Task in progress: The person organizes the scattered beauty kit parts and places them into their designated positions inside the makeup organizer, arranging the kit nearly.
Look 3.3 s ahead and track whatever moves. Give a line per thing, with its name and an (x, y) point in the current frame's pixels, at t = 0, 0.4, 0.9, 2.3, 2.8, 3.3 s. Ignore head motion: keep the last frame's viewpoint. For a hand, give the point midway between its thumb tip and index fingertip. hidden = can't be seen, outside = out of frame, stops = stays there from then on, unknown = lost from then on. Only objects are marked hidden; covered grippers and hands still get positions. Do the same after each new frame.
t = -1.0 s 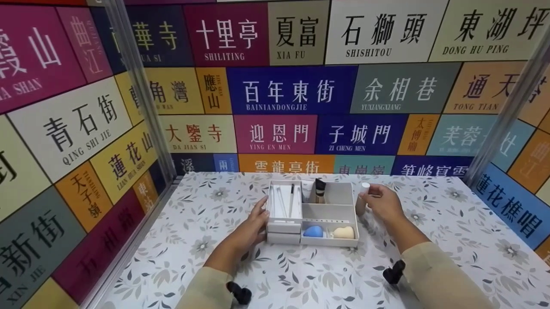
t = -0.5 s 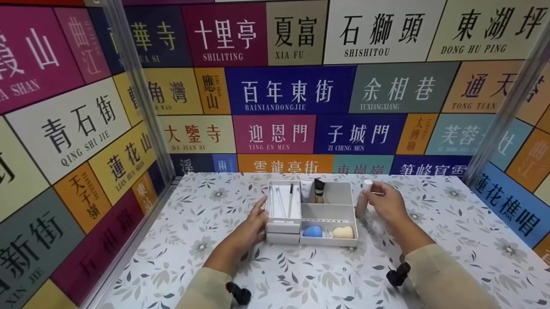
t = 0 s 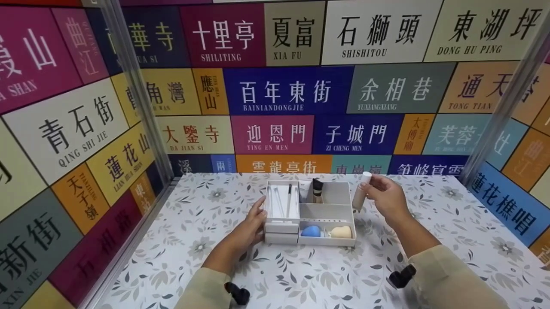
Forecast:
beige foundation bottle with white cap: (361, 191) (358, 187) (346, 186) (335, 194) stops
right hand: (368, 174) (364, 170) (354, 170) (340, 183) (342, 183) (348, 180)

